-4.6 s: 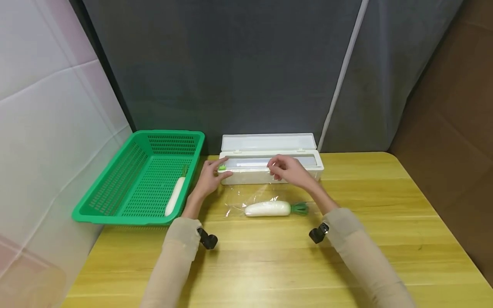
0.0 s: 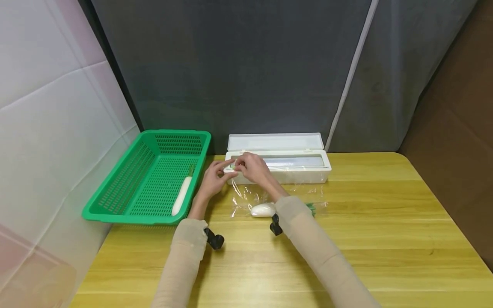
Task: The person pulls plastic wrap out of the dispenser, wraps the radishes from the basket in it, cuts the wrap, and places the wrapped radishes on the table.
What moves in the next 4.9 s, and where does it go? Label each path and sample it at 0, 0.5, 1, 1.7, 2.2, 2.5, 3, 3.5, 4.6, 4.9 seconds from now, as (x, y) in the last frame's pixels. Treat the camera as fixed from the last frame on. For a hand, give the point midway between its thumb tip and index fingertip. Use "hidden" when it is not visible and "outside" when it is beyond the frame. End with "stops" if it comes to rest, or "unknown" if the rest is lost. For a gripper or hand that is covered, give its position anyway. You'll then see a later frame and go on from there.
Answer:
small green slide cutter: (236, 167) (241, 168) (245, 168) (250, 167) (257, 167) (260, 167) (265, 167) (272, 167) (279, 167) (282, 166)
right hand: (226, 168) (229, 168) (233, 167) (239, 168) (246, 167) (249, 167) (254, 167) (261, 167) (268, 166) (271, 166)

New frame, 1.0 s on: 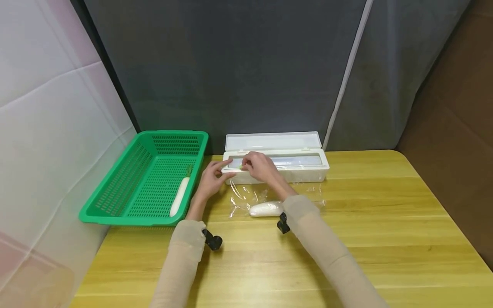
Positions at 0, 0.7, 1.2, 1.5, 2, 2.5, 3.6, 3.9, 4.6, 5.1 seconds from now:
small green slide cutter: (243, 168) (248, 167) (255, 167) (258, 167) (263, 167) (270, 167) (277, 166) (280, 166) (295, 165) (305, 165)
right hand: (231, 167) (237, 168) (244, 167) (247, 167) (252, 166) (259, 166) (266, 166) (269, 166) (285, 166) (294, 165)

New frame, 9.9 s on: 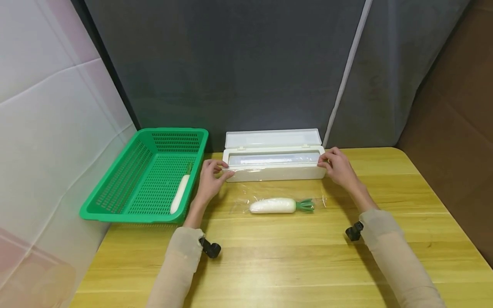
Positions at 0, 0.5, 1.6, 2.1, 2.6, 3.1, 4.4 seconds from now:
clear plastic wrap sheet: (277, 192) (277, 192) (278, 195) (279, 200) stops
left hand: (220, 170) (223, 174) (222, 183) (221, 193) (222, 205) (224, 216) (228, 212)
right hand: (308, 163) (312, 164) (315, 173) (318, 184) (319, 197) (316, 209) (310, 206)

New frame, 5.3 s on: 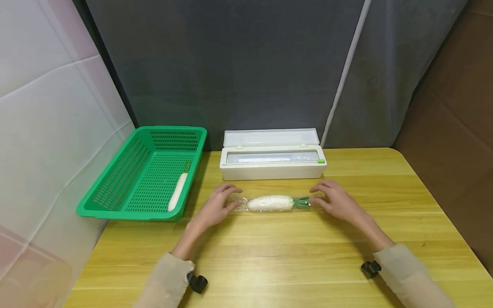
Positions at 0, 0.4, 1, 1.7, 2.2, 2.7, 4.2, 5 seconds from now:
white radish with green leaves: (277, 203) (278, 203) (278, 204) (279, 192) (280, 190) (281, 186) (284, 186) (287, 185)
clear plastic wrap sheet: (277, 204) (278, 204) (278, 204) (280, 192) (280, 190) (281, 187) (284, 186) (287, 185)
left hand: (231, 197) (239, 202) (239, 205) (236, 199) (235, 193) (232, 191) (230, 189) (234, 191)
right hand: (299, 195) (293, 202) (295, 204) (300, 188) (305, 183) (307, 181) (317, 184) (315, 177)

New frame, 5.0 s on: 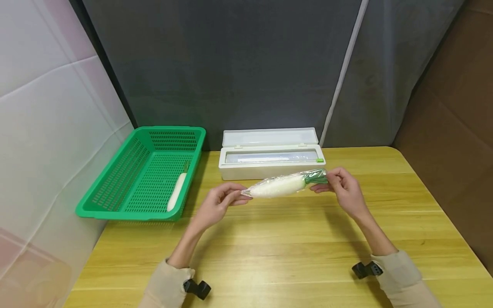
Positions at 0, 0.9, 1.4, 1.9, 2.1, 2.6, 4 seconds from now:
white radish with green leaves: (286, 184) (287, 191) (289, 180) (291, 174) (292, 174) (298, 168) (326, 153)
clear plastic wrap sheet: (286, 184) (288, 190) (291, 177) (293, 171) (293, 171) (300, 165) (329, 151)
left hand: (233, 191) (259, 203) (263, 198) (269, 194) (272, 193) (276, 187) (243, 173)
right hand: (314, 176) (311, 172) (295, 172) (282, 178) (282, 177) (287, 172) (317, 156)

